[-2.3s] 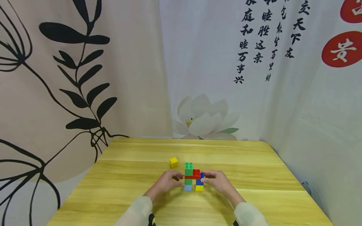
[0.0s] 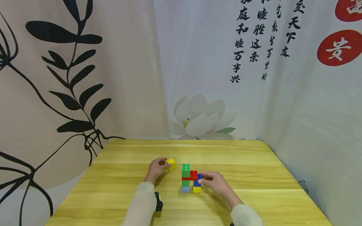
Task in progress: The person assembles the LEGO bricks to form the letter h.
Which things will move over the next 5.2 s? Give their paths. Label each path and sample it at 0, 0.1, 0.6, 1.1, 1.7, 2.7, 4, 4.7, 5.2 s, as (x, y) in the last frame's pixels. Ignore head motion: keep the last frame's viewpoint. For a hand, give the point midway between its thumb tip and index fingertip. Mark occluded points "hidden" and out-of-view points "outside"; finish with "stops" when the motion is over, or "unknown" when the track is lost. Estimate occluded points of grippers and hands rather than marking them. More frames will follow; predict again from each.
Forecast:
yellow LEGO brick: (171, 164) (171, 164) (170, 164) (169, 164) (169, 159) (172, 153) (183, 159) (186, 163) (187, 164)
left hand: (165, 161) (166, 162) (166, 163) (165, 163) (165, 157) (168, 150) (179, 157) (181, 161) (182, 161)

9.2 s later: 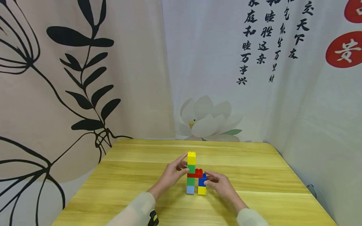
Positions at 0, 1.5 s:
left hand: (185, 160) (182, 168)

